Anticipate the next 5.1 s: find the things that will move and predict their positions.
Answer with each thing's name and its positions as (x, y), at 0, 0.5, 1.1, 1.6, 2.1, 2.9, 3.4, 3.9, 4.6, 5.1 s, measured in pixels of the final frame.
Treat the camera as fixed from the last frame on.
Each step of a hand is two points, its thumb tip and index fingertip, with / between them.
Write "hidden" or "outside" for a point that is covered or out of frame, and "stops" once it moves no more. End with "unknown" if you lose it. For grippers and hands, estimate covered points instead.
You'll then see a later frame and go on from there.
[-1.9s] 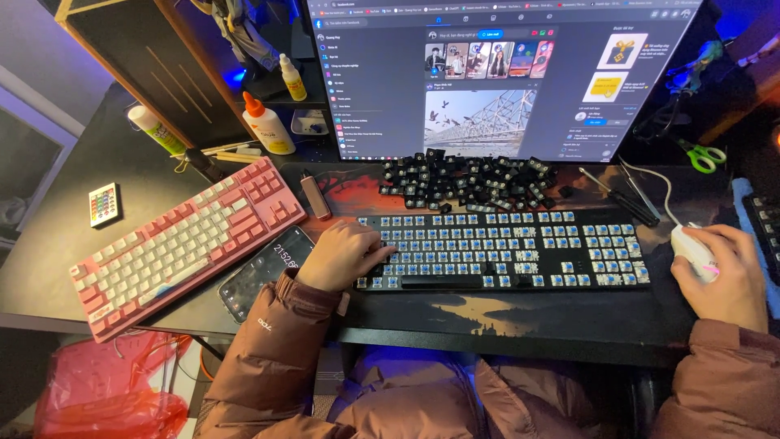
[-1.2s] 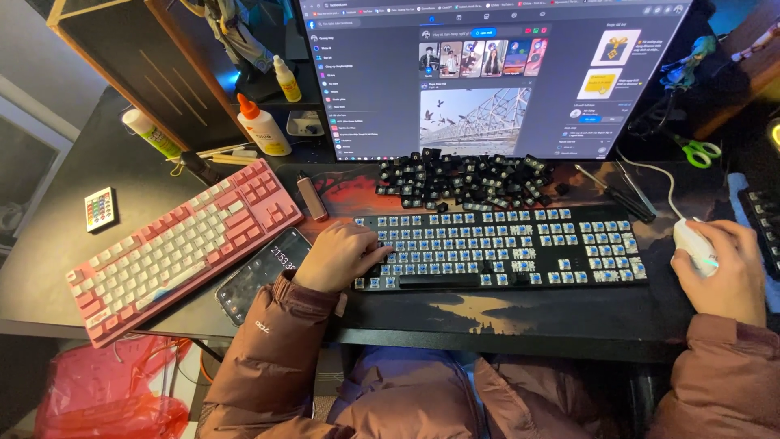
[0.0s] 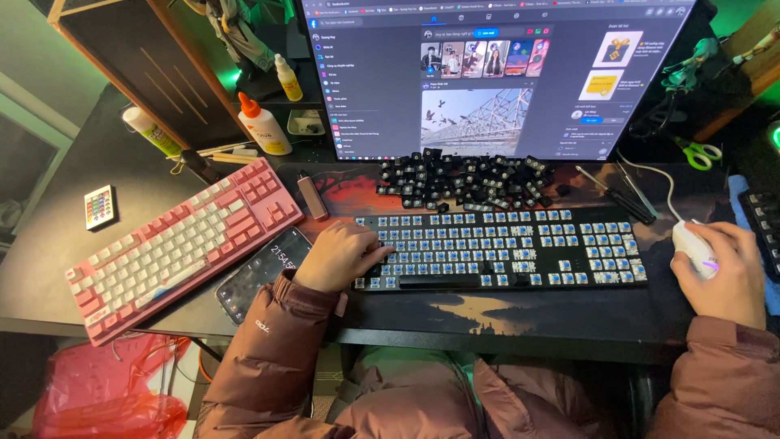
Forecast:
white wired mouse: (696, 249) (694, 249) (688, 252) (694, 250) (680, 251) (691, 248) (694, 248) (685, 251) stops
right hand: (684, 252)/(689, 226) (683, 254)/(687, 228) (679, 258)/(677, 233) (684, 254)/(686, 228) (670, 256)/(670, 229) (680, 250)/(684, 227) (685, 253)/(688, 224) (675, 256)/(676, 230) (677, 253)/(679, 228) (673, 256)/(672, 231)

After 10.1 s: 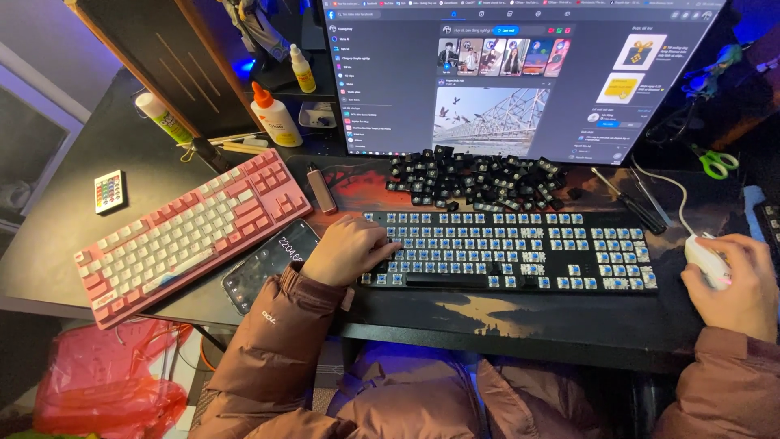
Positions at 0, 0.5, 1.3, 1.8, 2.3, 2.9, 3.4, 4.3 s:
right hand: (698, 265)/(700, 241) (694, 266)/(697, 244) (683, 263)/(684, 238) (689, 262)/(692, 238) (694, 264)/(698, 237) (569, 274)/(569, 261) (598, 236)/(602, 226) (551, 161)/(561, 155)

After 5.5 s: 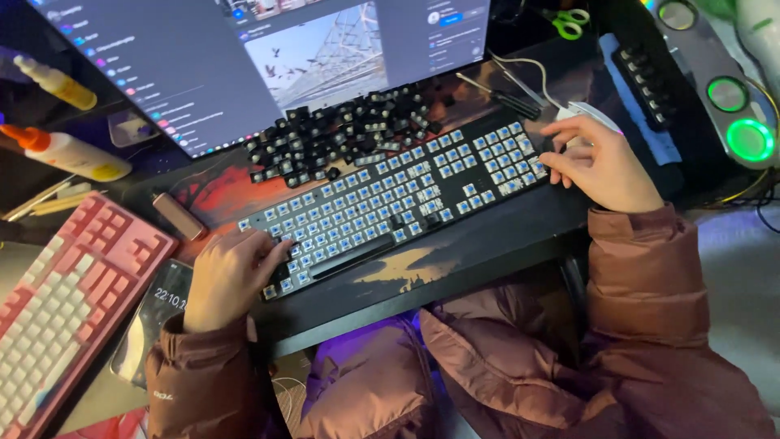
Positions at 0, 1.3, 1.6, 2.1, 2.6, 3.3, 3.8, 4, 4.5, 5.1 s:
black keycap: (545, 145) (532, 160) (532, 159) hidden hidden hidden hidden hidden hidden hidden
black keycap: hidden hidden hidden hidden (394, 129) (393, 111) (386, 123) (392, 122) (495, 137) (525, 162)
right hand: (544, 159)/(542, 135) (534, 164)/(537, 163) (535, 162)/(539, 163) (448, 158)/(444, 135) (390, 142)/(391, 128) (389, 120)/(389, 86) (389, 124)/(385, 114) (397, 122)/(387, 109) (499, 140)/(490, 131) (518, 168)/(525, 157)

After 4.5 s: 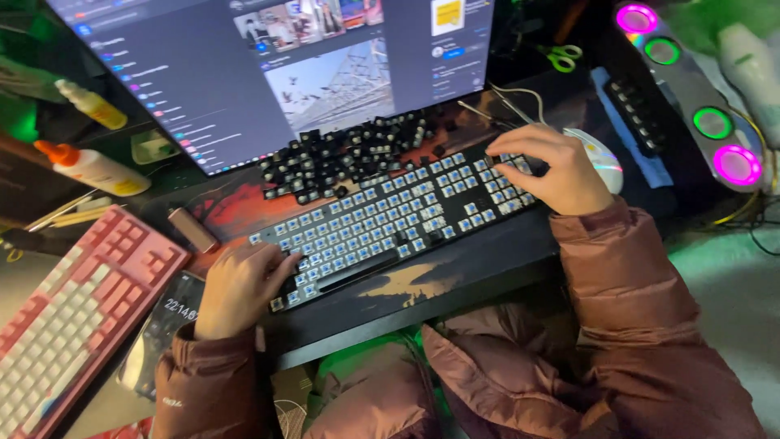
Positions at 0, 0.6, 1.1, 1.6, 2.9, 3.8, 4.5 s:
black keycap: (494, 159) (523, 183) (517, 183) (517, 187) hidden hidden hidden
right hand: (497, 162)/(489, 152) (517, 188)/(523, 178) (513, 186)/(526, 184) (519, 193)/(525, 188) (375, 176)/(371, 154) (375, 149)/(364, 133) (391, 136)/(375, 137)

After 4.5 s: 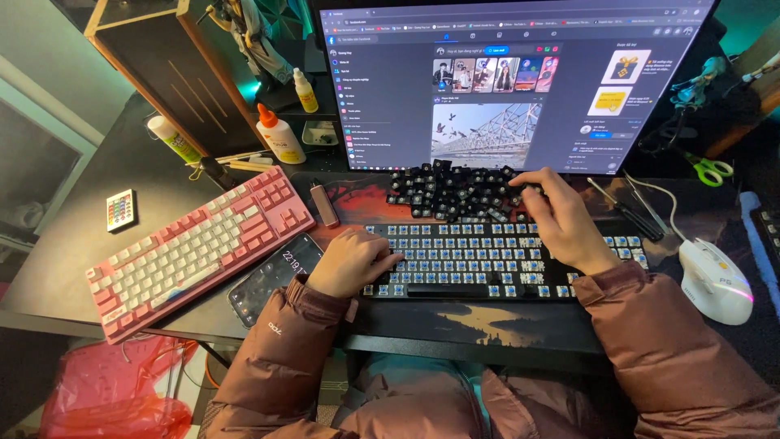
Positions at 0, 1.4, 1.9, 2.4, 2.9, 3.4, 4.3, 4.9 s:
black keycap: (517, 190) (538, 193) (622, 286) (611, 292) (608, 291) stops
right hand: (530, 186)/(513, 182) (539, 197)/(531, 183) (629, 287)/(626, 277) (620, 300)/(616, 286) (617, 302)/(616, 293) (621, 307)/(609, 292) (619, 303)/(605, 287) (616, 305)/(602, 287)

